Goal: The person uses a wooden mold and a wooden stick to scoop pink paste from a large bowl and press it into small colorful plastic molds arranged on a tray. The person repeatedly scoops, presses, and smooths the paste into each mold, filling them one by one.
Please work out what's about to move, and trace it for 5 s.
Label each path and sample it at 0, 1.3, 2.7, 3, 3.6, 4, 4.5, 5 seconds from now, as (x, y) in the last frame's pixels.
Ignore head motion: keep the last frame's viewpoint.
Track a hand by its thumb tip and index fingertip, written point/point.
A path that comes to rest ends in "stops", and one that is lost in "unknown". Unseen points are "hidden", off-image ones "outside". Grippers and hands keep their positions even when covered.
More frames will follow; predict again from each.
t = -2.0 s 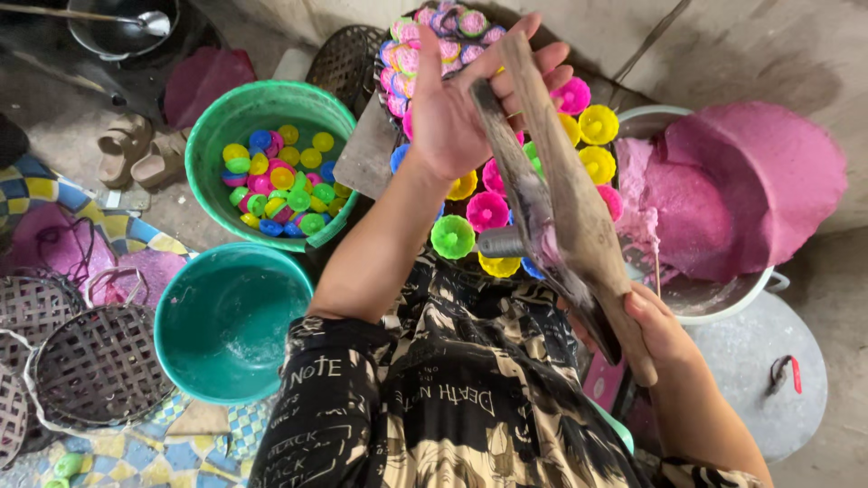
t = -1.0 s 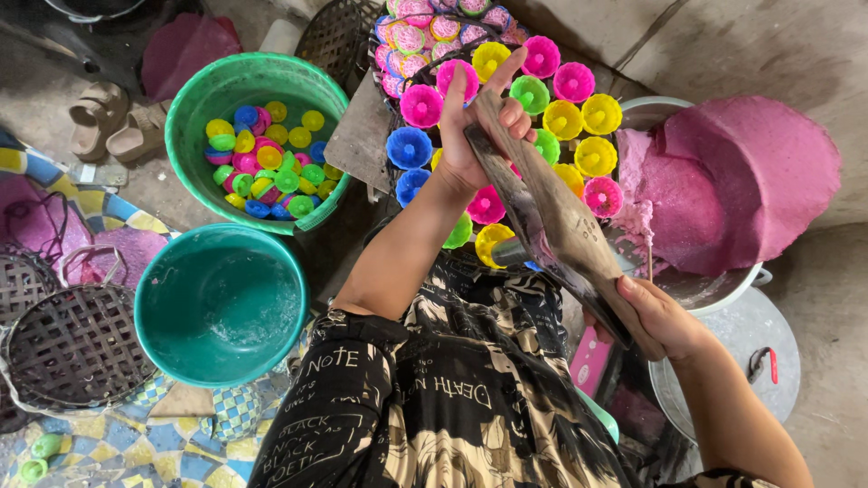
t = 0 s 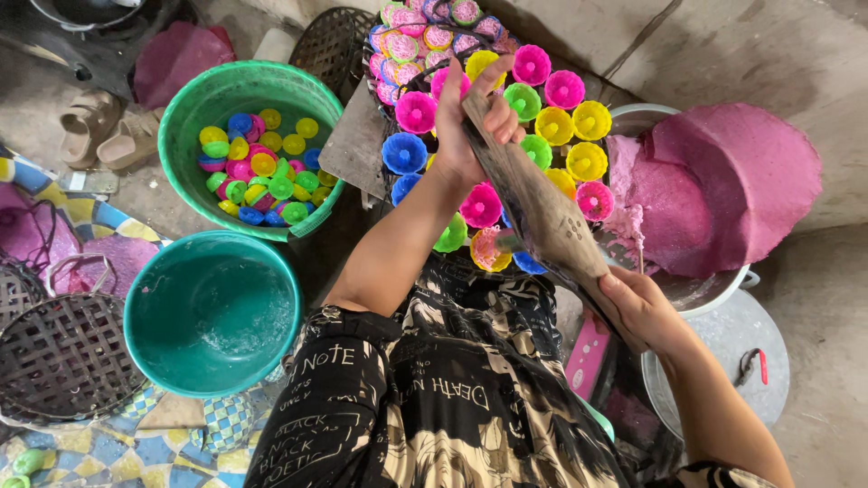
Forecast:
wooden press half with metal barrel: (529, 239) (514, 249) (541, 189) (644, 194) (534, 143) (545, 80) (541, 102) (531, 127)
wooden press half with white plunger: (559, 228) (544, 242) (567, 158) (703, 156) outside (694, 150) (662, 183) (637, 209)
flat wooden stick: (640, 247) (640, 247) (640, 247) (640, 247) (640, 247) (640, 247) (654, 274) (611, 268)
left hand: (450, 61)/(512, 59) (495, 217)/(488, 223) (542, 205)/(549, 152) (612, 169)/(613, 159) (549, 164)/(556, 136) (606, 120)/(612, 87) (589, 149)/(594, 117) (578, 173)/(587, 139)
right hand: (604, 276)/(580, 278) (591, 310)/(570, 297) (596, 261)/(569, 260) (700, 130)/(730, 95) outside (615, 223)/(633, 213) (635, 261)/(630, 252) (592, 268)/(587, 254)

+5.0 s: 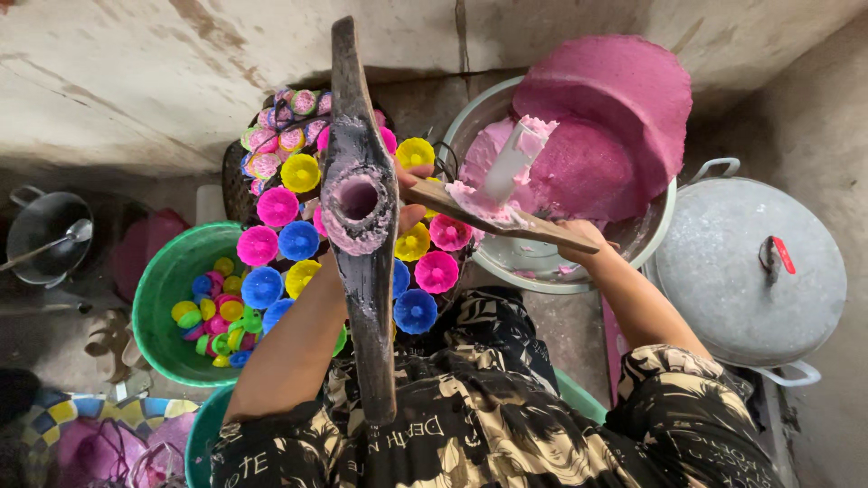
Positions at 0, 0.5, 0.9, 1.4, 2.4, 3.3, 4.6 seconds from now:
wooden press half with metal barrel: (358, 203) (440, 215) (523, 203) (539, 186) (548, 175) (518, 159) (546, 176)
wooden press half with white plunger: (491, 214) (489, 267) (535, 257) (525, 222) (539, 221) (546, 226) (540, 216)
flat wooden stick: (567, 233) (638, 200) (663, 170) (656, 185) (751, 134) (713, 147) (733, 164)
left hand: (424, 212)/(409, 185) (453, 235)/(449, 201) (520, 211)/(522, 189) (525, 181)/(525, 166) (527, 173)/(528, 160) (515, 152)/(511, 130) (528, 183)/(525, 162)
right hand: (558, 237)/(549, 226) (672, 209)/(669, 195) (698, 175)/(689, 143) (627, 191)/(596, 167) (720, 128)/(749, 105) (689, 145)/(707, 122) (706, 158)/(724, 132)

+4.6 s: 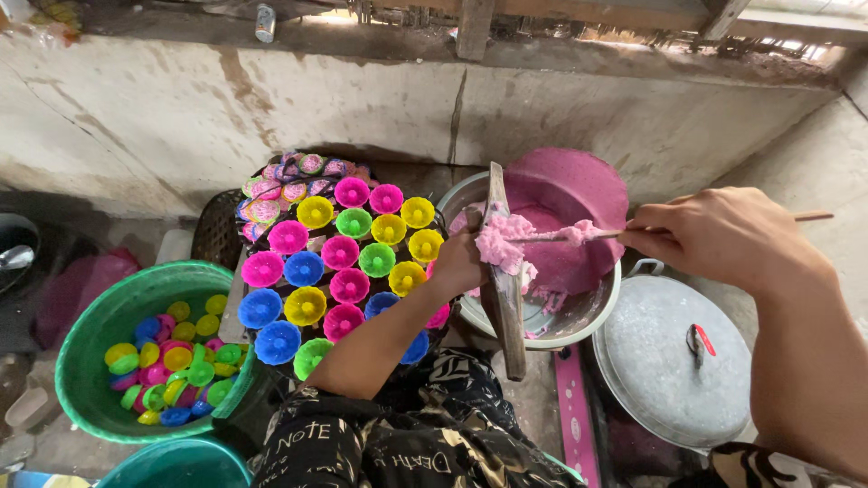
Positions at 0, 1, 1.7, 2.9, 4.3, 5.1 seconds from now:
wooden press half with metal barrel: (500, 260) (528, 238) (506, 233) (362, 194) (346, 263) (386, 319)
wooden press half with white plunger: (494, 296) (516, 274) (499, 261) (482, 280) (402, 235) (428, 277)
flat wooden stick: (637, 232) (548, 226) (580, 248) hidden (540, 333) (540, 333)
left hand: (485, 265)/(483, 247) (512, 236)/(515, 211) (498, 215)/(495, 203) (423, 225)/(419, 195) (363, 287)/(350, 260) (241, 221)/(279, 196)
right hand: (624, 243)/(636, 227) (556, 242)/(557, 232) (576, 255)/(589, 247) (553, 260)/(476, 277) (458, 317)/(424, 271) (510, 303)/(472, 330)

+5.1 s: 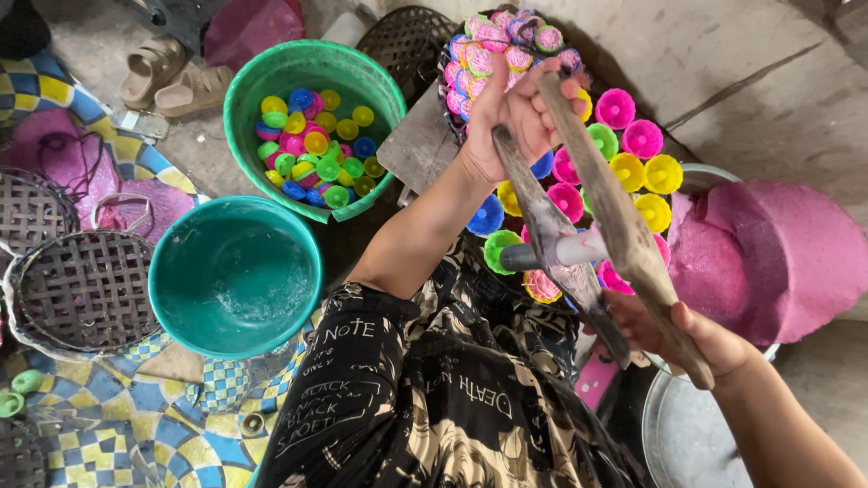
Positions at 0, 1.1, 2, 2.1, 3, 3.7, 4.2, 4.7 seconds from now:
wooden press half with metal barrel: (553, 244) (530, 252) (583, 227) (581, 223) (563, 240) (587, 226) (649, 222) (589, 210)
wooden press half with white plunger: (624, 237) (575, 252) (637, 225) (631, 222) (600, 237) (616, 226) (725, 205) (839, 369)
left hand: (499, 68)/(554, 68) (444, 79)/(493, 95) (513, 10)/outside (514, 27)/(596, 11) (502, 63)/(550, 81) (514, 55)/(599, 69) (625, 212)/(626, 204) (560, 224)/(560, 206)
right hand: (684, 310)/(597, 297) (622, 329)/(593, 285) (685, 283)/(615, 302) (674, 272)/(621, 294) (641, 288)/(623, 297) (665, 292)/(629, 293) (723, 170)/(752, 156) (847, 283)/outside

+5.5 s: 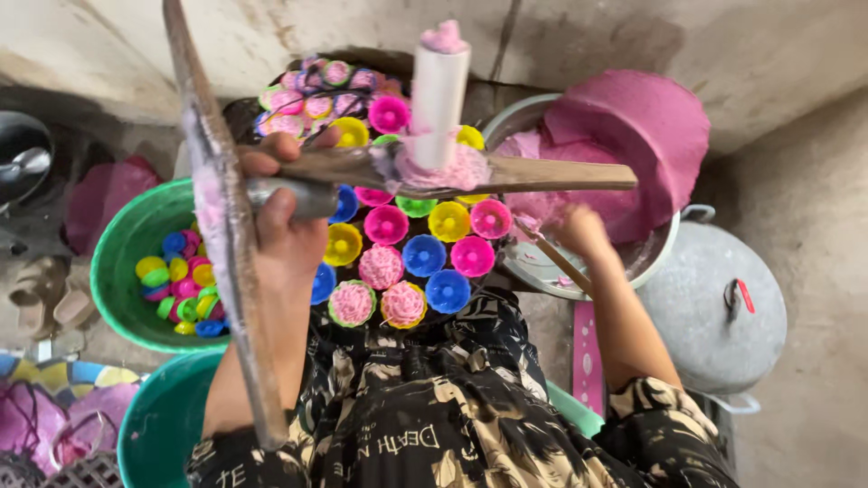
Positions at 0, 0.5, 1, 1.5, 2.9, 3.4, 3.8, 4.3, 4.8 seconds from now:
wooden press half with metal barrel: (224, 210) (297, 187) (374, 190) (544, 216) (547, 204) (522, 178) (554, 197) (524, 169) (554, 171)
wooden press half with white plunger: (441, 171) (492, 191) (523, 235) (522, 263) (508, 258) (524, 261) (518, 251) (518, 243) (534, 233)
flat wooden stick: (559, 260) (608, 245) (596, 261) (713, 213) (705, 199) (708, 192) (718, 177) (745, 179) (637, 179)
left hand: (292, 201)/(276, 172) (363, 194)/(352, 167) (427, 203)/(429, 178) (537, 228)/(533, 208) (535, 201)/(534, 188) (522, 173)/(517, 164) (542, 195)/(535, 187) (523, 167)/(522, 157) (545, 160)/(541, 146)
right hand: (543, 223)/(549, 212) (580, 240)/(571, 233) (563, 277)/(555, 271) (718, 235)/(689, 221) (636, 203)/(618, 186) (683, 194)/(708, 173) (650, 192)/(665, 182) (716, 172)/(746, 157) (630, 184)/(644, 173)

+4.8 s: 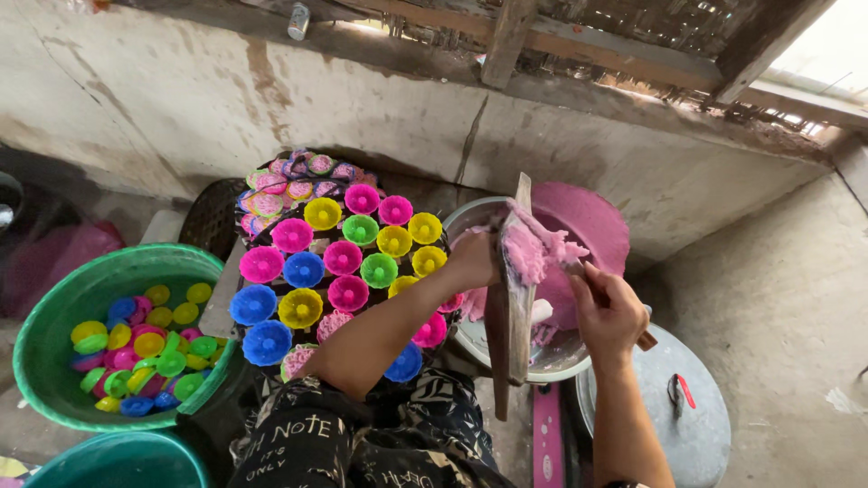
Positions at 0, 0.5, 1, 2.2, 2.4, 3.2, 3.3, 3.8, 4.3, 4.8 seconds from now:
wooden press half with metal barrel: (515, 267) (513, 264) (430, 222) (361, 269) (360, 281) (339, 365) (355, 333) (360, 309) (363, 292) (334, 308)
wooden press half with white plunger: (498, 323) (493, 325) (462, 314) (418, 234) (397, 256) (403, 276) (404, 259) (390, 273) (388, 262) (361, 286)
flat wooden stick: (580, 274) (570, 274) (568, 324) (511, 373) (511, 373) (511, 373) (511, 373) (511, 373) (511, 373) hidden
left hand: (507, 257)/(504, 245) (504, 260)/(505, 245) (450, 246)/(454, 233) (358, 293)/(356, 261) (364, 304)/(359, 278) (210, 315)/(193, 150) (253, 253)/(248, 127) (193, 206)/(234, 194) (180, 194)/(222, 188) (161, 209)/(206, 205)
right hand: (578, 281)/(590, 273) (569, 281)/(583, 271) (563, 323)/(559, 312) (418, 333)/(428, 245) (401, 351)/(404, 267) (506, 327)/(423, 372) (496, 305)/(427, 352) (460, 300)/(437, 307) (461, 287)/(451, 285) (421, 321)/(404, 291)

